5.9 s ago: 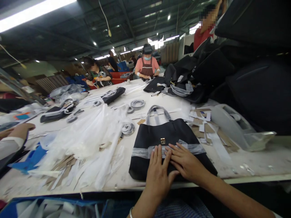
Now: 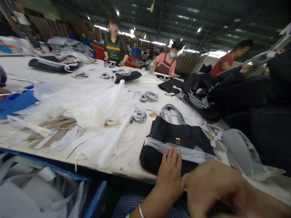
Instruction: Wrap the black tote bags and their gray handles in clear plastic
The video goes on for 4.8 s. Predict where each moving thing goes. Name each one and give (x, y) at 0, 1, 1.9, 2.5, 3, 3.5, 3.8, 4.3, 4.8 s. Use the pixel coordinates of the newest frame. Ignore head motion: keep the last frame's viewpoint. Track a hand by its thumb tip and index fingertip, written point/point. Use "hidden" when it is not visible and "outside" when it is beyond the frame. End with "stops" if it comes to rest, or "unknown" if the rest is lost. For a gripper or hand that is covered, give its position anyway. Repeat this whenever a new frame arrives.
left hand: (186, 173)/(182, 155) (191, 176)/(181, 155) (188, 174)/(182, 155) (183, 172)/(183, 155) (182, 172)/(183, 155) (176, 169)/(180, 160) (169, 151)/(173, 147) (166, 144)/(164, 144) (166, 145)/(163, 145)

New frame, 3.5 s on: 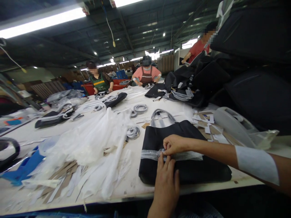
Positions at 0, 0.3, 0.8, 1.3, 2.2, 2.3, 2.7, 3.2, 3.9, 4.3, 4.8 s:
left hand: (174, 172)/(176, 162) (159, 157)/(162, 152) (159, 151)/(158, 152) (159, 152)/(157, 152) (175, 172)/(170, 155) (175, 172)/(170, 155) (172, 170)/(172, 155) (171, 169)/(173, 155) (172, 170)/(173, 155) (170, 163)/(169, 150) (170, 163)/(165, 152)
right hand: (166, 154)/(167, 151) (166, 156)/(167, 152) (167, 156)/(168, 153) (171, 156)/(174, 153) (185, 172)/(176, 158) (195, 168)/(185, 160) (257, 121)/(259, 127) unknown

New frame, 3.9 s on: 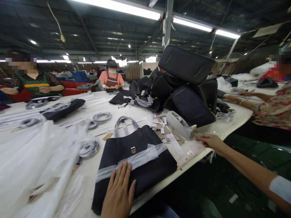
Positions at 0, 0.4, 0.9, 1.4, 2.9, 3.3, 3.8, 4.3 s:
left hand: (132, 182)/(132, 165) (128, 176)/(127, 161) (125, 177)/(123, 165) (107, 170)/(105, 160) outside outside outside unknown
right hand: (197, 136)/(195, 140) (163, 154)/(162, 154) (131, 180)/(129, 180) (122, 166)/(124, 170) unknown

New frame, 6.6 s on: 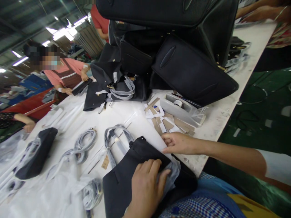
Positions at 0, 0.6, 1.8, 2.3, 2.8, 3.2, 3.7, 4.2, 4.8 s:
black tote bag with gold clasp: (145, 182) (141, 178) (142, 178) (144, 169) (144, 159) (140, 168) (140, 177) (138, 180) (138, 177)
clear plastic wrap strip: (168, 179) (171, 179) (151, 185) stops
white foam strip: (154, 137) (151, 139) (169, 155) (164, 151) (159, 151) (159, 137) (159, 121) (145, 137) (147, 140)
left hand: (168, 171)/(164, 167) (174, 181)/(169, 184) (165, 165)/(161, 159) (152, 158)/(159, 162) (156, 151)/(157, 151) (158, 133)/(164, 137) (149, 156)/(150, 143) (149, 158)/(146, 154) (150, 157)/(147, 153)
right hand: (163, 153)/(159, 147) (165, 158)/(166, 158) (176, 170)/(188, 178) (175, 175)/(185, 180) unknown

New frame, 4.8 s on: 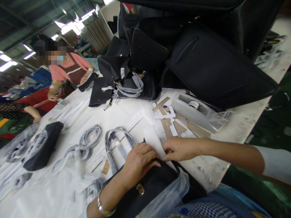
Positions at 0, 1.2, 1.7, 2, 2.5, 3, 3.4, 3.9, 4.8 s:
black tote bag with gold clasp: (150, 189) (145, 191) (143, 192) (143, 189) (143, 187) (142, 188) (137, 184) (137, 184) (144, 184)
white foam strip: (157, 144) (161, 155) (163, 158) (165, 160) (167, 162) (171, 167) (156, 155) (164, 160) (170, 165)
left hand: (161, 164)/(158, 159) (155, 160)/(154, 159) (159, 166)/(155, 157) (163, 165)/(157, 161) (167, 176)/(160, 164) (164, 172)/(159, 167) (150, 163)/(148, 150) (151, 155)/(151, 141) (164, 165)/(163, 161)
right hand: (164, 161)/(169, 161) (185, 189)/(188, 196) (183, 181)/(184, 186) (188, 180)/(190, 186) (184, 181)/(183, 186) (187, 176)/(192, 183) (157, 161)/(152, 157) (157, 156)/(158, 160) (190, 176)/(192, 184)

